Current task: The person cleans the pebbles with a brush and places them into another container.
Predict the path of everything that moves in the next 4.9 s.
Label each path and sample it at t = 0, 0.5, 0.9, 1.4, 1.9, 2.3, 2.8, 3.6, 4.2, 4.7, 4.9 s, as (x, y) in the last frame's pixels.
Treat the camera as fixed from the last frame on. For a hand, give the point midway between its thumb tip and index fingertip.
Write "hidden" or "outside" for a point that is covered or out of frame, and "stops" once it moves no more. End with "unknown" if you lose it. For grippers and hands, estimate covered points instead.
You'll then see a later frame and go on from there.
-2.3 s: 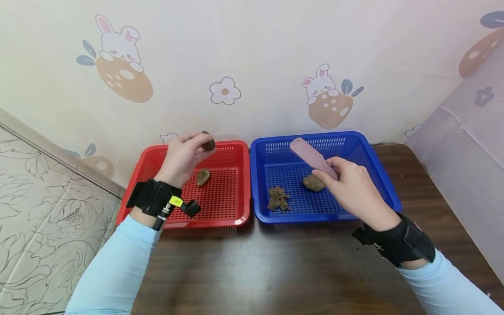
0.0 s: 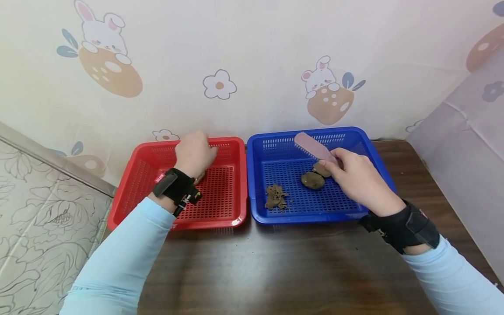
pink brush: (317, 149) (332, 140) (337, 142) (338, 145) (339, 147) (338, 148) (336, 149) (329, 154) (297, 184) (296, 174) (296, 173)
large olive oval pebble: (313, 180) (313, 180) (313, 180) hidden hidden hidden (315, 186) (282, 175) (272, 173) stops
left hand: (219, 150) (297, 142) (327, 164) (334, 186) (334, 182) (336, 181) (321, 189) (294, 166) (280, 164) stops
right hand: (332, 162) (347, 154) (352, 156) (354, 159) (354, 164) (355, 164) (353, 164) (343, 170) (316, 195) (314, 183) (313, 183)

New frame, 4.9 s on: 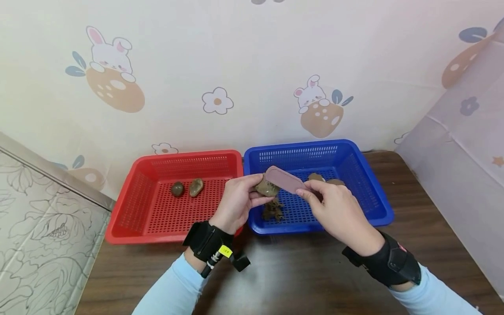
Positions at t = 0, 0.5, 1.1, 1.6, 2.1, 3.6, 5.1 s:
pink brush: (291, 183) (290, 183) (287, 181) (280, 189) (277, 192) (291, 175) (290, 172)
large olive oval pebble: (267, 186) (265, 187) (264, 186) (262, 185) (263, 182) (267, 185) (265, 172)
left hand: (273, 175) (271, 175) (270, 174) (270, 173) (269, 173) (271, 175) (267, 163)
right hand: (307, 192) (306, 192) (304, 191) (300, 196) (297, 198) (308, 188) (306, 185)

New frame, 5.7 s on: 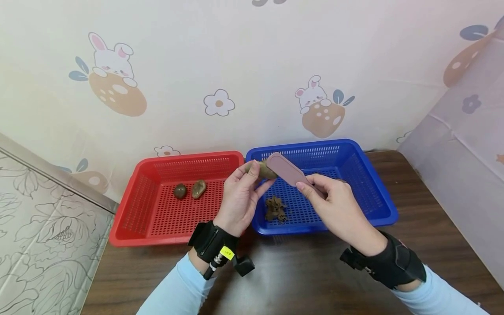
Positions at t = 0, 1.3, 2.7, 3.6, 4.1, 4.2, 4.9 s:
pink brush: (291, 172) (295, 177) (288, 183) (292, 178) (292, 178) (298, 175) (294, 176)
large olive oval pebble: (267, 171) (271, 181) (272, 183) (270, 180) (270, 183) (267, 181) (258, 183)
left hand: (266, 162) (276, 174) (277, 178) (273, 175) (269, 172) stops

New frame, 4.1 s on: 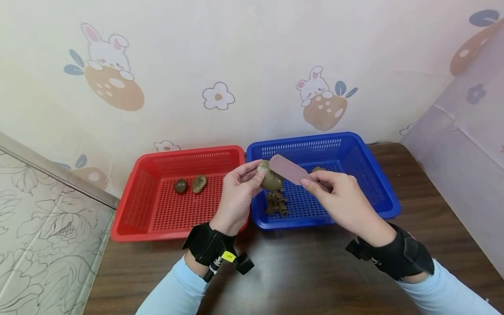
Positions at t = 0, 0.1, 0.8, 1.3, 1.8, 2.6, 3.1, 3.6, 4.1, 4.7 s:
pink brush: (293, 172) (299, 168) (295, 170) (292, 167) (282, 181) (287, 172) (293, 171) (309, 159) (315, 160) (314, 162)
large olive oval pebble: (271, 177) (268, 175) (259, 177) (260, 176) (257, 175) (264, 179) (248, 169) (198, 152) (176, 177) (185, 201)
left hand: (270, 166) (268, 166) (267, 165) (271, 161) (265, 160) (272, 158) (257, 154) (207, 141) (189, 172) (196, 197)
right hand: (314, 183) (316, 181) (313, 185) (309, 181) (303, 187) (307, 185) (313, 181) (323, 172) stops

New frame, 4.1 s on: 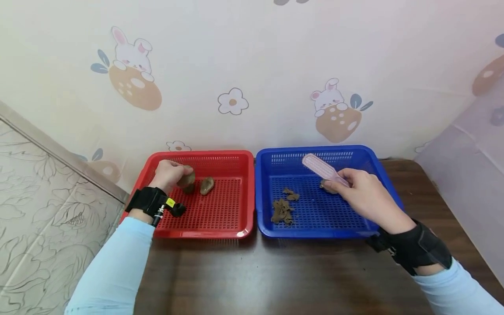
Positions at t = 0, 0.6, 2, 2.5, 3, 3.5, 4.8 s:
pink brush: (325, 171) (324, 173) (337, 158) (342, 159) (359, 157) (356, 162) (352, 165)
large olive oval pebble: (186, 177) (192, 202) hidden (194, 204) stops
muddy pale pebble: (324, 185) (324, 185) (324, 185) (324, 185) (324, 185) (339, 185) (327, 184)
left hand: (198, 173) (203, 199) (262, 158) (318, 153) (344, 171) (352, 182) (329, 189)
right hand: (337, 185) (336, 185) (349, 174) (354, 172) (369, 174) (368, 179) (365, 182)

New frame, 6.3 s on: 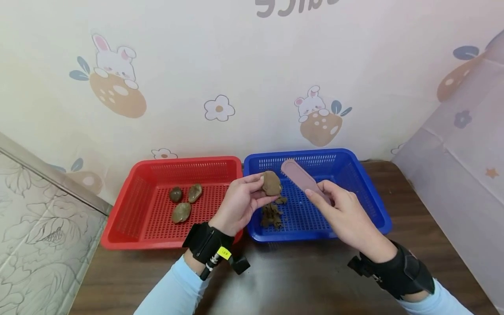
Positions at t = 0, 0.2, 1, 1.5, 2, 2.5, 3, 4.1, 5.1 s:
pink brush: (303, 180) (303, 174) (287, 187) (284, 187) (287, 186) (284, 185) (276, 189) (279, 187) (288, 183)
muddy pale pebble: (271, 183) (274, 178) (264, 176) (264, 176) (263, 179) (260, 178) (265, 178) (260, 181) (266, 183)
left hand: (275, 174) (277, 173) (269, 173) (271, 173) (267, 173) (264, 173) (266, 174) (264, 171) (274, 180)
right hand: (319, 194) (319, 193) (303, 201) (301, 202) (304, 201) (298, 201) (293, 204) (293, 203) (301, 198)

